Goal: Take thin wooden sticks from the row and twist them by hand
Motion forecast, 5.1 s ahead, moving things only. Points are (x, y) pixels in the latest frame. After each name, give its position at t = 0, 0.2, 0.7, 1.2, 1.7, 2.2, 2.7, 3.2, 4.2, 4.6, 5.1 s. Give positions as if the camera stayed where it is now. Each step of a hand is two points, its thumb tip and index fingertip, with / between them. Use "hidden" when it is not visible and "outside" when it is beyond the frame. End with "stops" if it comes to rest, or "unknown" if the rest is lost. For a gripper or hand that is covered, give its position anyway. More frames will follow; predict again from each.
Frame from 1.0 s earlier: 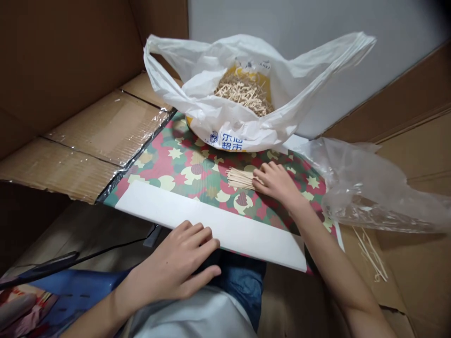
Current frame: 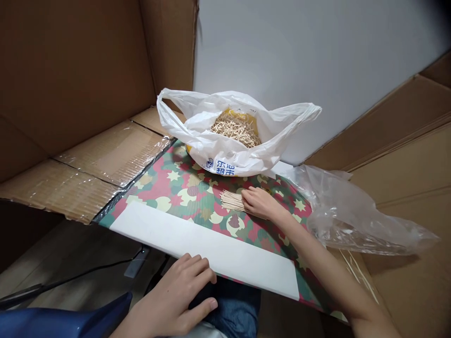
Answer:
thin wooden stick: hidden hidden (246, 210) (237, 246) (239, 240) (236, 243) (231, 234) (236, 245) (244, 249) (240, 244) (241, 251)
left hand: (212, 300)/(215, 290) (215, 305)/(218, 293) (212, 224)/(215, 230) (241, 244)/(236, 251) (237, 237)/(239, 235) (235, 233)/(237, 235) (231, 229)/(231, 230) (234, 238)/(233, 239) (244, 250)/(239, 252) (244, 255)/(238, 250) (246, 251)/(239, 252)
right hand: (244, 199)/(247, 203) (244, 199)/(247, 202) (255, 208)/(260, 216) (250, 239)/(256, 247) (243, 239)/(243, 246) (236, 245)/(237, 248) (238, 253)/(237, 257) (245, 245)/(245, 251) (248, 253)/(246, 259) (244, 248)/(245, 257) (244, 246)/(246, 256)

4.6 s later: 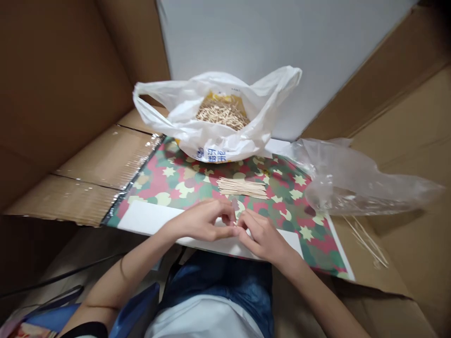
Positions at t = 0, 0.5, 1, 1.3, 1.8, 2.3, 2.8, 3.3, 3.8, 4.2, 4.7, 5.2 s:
thin wooden stick: (235, 224) (236, 230) (242, 215) (240, 215) (238, 220) (241, 220) (241, 225) (230, 212) (239, 212) (240, 214) (237, 216) (236, 216)
left hand: (239, 232)/(234, 230) (241, 229)/(235, 231) (242, 214)/(240, 216) (242, 216)/(241, 220) (240, 222)/(239, 224) (236, 220)/(239, 218) (230, 225)/(236, 228) (231, 210)/(228, 213) (234, 211)/(232, 211) (236, 211)/(234, 213) (239, 220)/(242, 208) (241, 220)/(234, 216)
right hand: (240, 227)/(242, 235) (239, 226)/(243, 234) (241, 217)/(245, 222) (240, 214)/(245, 218) (242, 219)/(246, 224) (242, 216)/(248, 221) (238, 221)/(243, 226) (247, 199)/(245, 201) (239, 212)/(236, 213) (243, 216)/(245, 215) (245, 217)/(246, 224) (242, 214)/(245, 220)

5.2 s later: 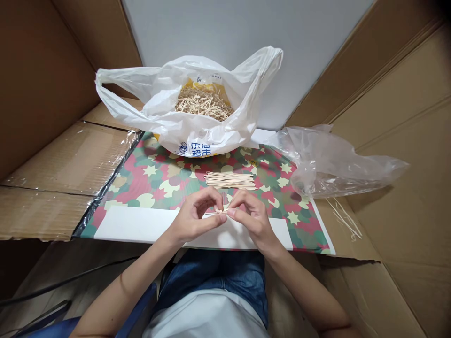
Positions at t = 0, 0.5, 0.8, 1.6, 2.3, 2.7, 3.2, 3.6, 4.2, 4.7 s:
thin wooden stick: (223, 212) (225, 216) (223, 216) (224, 228) (219, 234) (223, 233) (222, 233) (219, 249) (223, 261) (226, 252)
left hand: (228, 216)/(221, 212) (230, 221)/(223, 218) (222, 220)/(224, 216) (218, 227)/(222, 231) (218, 239)/(215, 242) (219, 232)/(211, 246) (222, 237)/(217, 245) (222, 242)/(221, 251) (221, 253)/(220, 266) (220, 253)/(211, 268)
right hand: (229, 210)/(232, 215) (227, 212)/(232, 219) (229, 215)/(234, 219) (223, 225)/(226, 225) (221, 233)/(233, 241) (226, 233)/(239, 243) (222, 235)/(231, 240) (223, 238)/(235, 255) (225, 251)/(233, 269) (230, 255)/(247, 260)

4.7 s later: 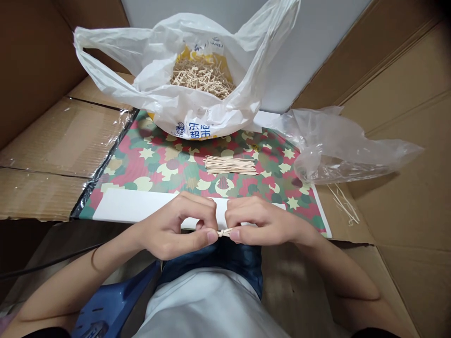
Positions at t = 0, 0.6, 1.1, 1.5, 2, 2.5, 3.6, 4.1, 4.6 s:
thin wooden stick: (223, 233) (223, 224) (221, 219) (218, 217) (220, 213) (223, 218) (226, 234) (226, 245) (229, 221)
left hand: (218, 234)/(208, 248) (219, 227)/(205, 237) (217, 218)/(202, 228) (213, 206)/(205, 220) (215, 211)/(211, 215) (217, 206)/(216, 214) (223, 225)/(213, 242) (230, 244)/(198, 264) (217, 223)/(214, 226)
right hand: (228, 235)/(245, 241) (226, 226)/(231, 225) (228, 218)/(233, 215) (222, 219)/(238, 226) (222, 211)/(226, 215) (221, 213)/(224, 211) (229, 232)/(237, 242) (239, 241)/(256, 259) (239, 223)/(243, 232)

